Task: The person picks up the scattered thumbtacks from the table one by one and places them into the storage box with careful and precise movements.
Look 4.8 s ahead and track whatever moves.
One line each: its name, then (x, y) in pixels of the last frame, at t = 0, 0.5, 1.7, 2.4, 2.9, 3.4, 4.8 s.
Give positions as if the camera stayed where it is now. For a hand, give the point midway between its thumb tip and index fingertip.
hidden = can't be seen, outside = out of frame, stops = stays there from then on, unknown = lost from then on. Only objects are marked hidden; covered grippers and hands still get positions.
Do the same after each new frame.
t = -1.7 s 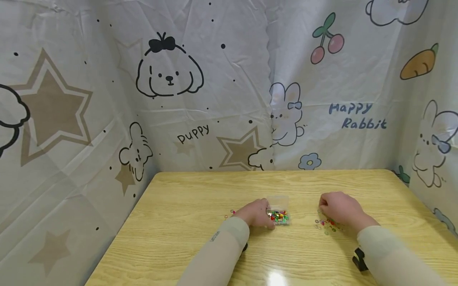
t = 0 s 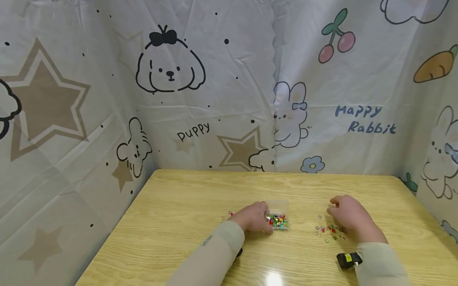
dark green thumbtack: (332, 207) (332, 212) (285, 221) hidden hidden hidden hidden
small colored thumbtack: (317, 228) (317, 228) (317, 228) (317, 228) (317, 227) (302, 220) hidden
right hand: (320, 203) (323, 210) (279, 219) (298, 214) (310, 223) (296, 219) (300, 215)

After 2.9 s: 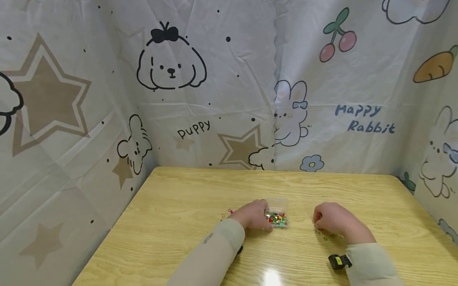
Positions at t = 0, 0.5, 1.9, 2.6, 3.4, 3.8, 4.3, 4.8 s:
small colored thumbtack: (316, 225) (301, 218) hidden hidden hidden hidden hidden hidden
gold thumbtack: hidden hidden hidden (320, 223) (314, 215) (290, 218) (286, 219) hidden
right hand: (310, 221) (296, 217) (300, 213) (315, 221) (309, 215) (284, 216) (281, 218) (304, 216)

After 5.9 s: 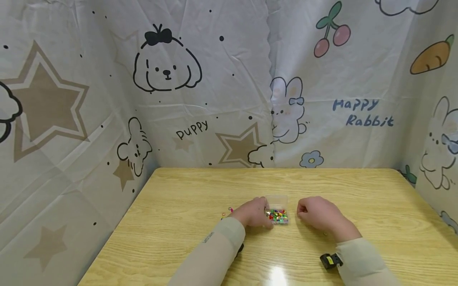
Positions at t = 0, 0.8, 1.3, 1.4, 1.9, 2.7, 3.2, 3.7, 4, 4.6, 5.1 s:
purple thumbtack: (298, 214) (284, 219) (286, 219) (286, 219) (286, 219) (286, 219) hidden hidden hidden hidden hidden
red thumbtack: hidden hidden hidden hidden (324, 217) (319, 211) (287, 213) (284, 214) hidden hidden hidden
right hand: (293, 213) (277, 218) (291, 207) (297, 207) (318, 214) (314, 211) (282, 213) (281, 214) (290, 210) (313, 216) (312, 216)

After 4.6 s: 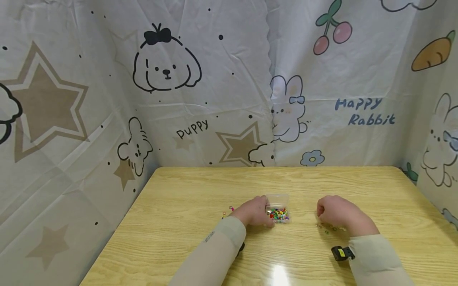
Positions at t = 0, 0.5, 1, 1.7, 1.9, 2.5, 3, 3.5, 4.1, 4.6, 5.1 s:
pink thumbtack: (319, 219) (316, 217) (293, 213) (284, 215) hidden hidden hidden hidden hidden hidden hidden
small colored thumbtack: hidden hidden hidden hidden hidden (314, 222) (313, 220) (292, 211) (284, 214) hidden hidden
right hand: (314, 215) (313, 215) (290, 212) (281, 212) (291, 210) (311, 219) (311, 216) (289, 210) (280, 213) (295, 210) (315, 219)

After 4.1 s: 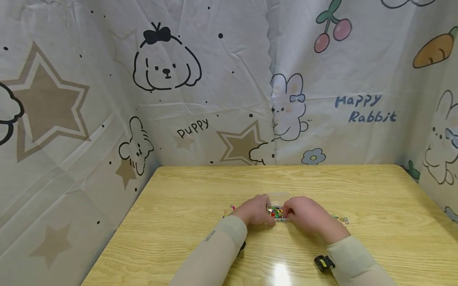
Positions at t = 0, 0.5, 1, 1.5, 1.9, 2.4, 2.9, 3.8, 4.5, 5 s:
small colored thumbtack: hidden hidden (321, 222) (315, 220) (292, 215) (285, 213) hidden hidden hidden hidden
small colored thumbtack: hidden hidden hidden hidden hidden hidden hidden (321, 227) (289, 213) (284, 213)
right hand: (280, 213) (296, 210) (315, 219) (312, 218) (287, 211) (279, 214) (306, 218) (315, 222) (285, 212) (279, 212)

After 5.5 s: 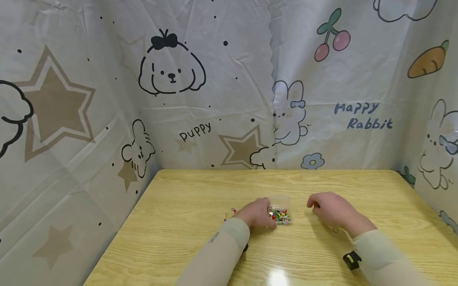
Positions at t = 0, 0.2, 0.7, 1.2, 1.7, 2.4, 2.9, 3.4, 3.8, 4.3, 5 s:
silver thumbtack: (320, 211) (320, 211) (321, 211) (313, 209) (286, 214) hidden hidden hidden hidden hidden hidden
small colored thumbtack: hidden hidden hidden hidden hidden hidden hidden (329, 218) (315, 214) (291, 216) hidden
right hand: (303, 206) (313, 207) (315, 210) (306, 209) (281, 213) (285, 213) (321, 214) (324, 215) (309, 214) (286, 216) (287, 212)

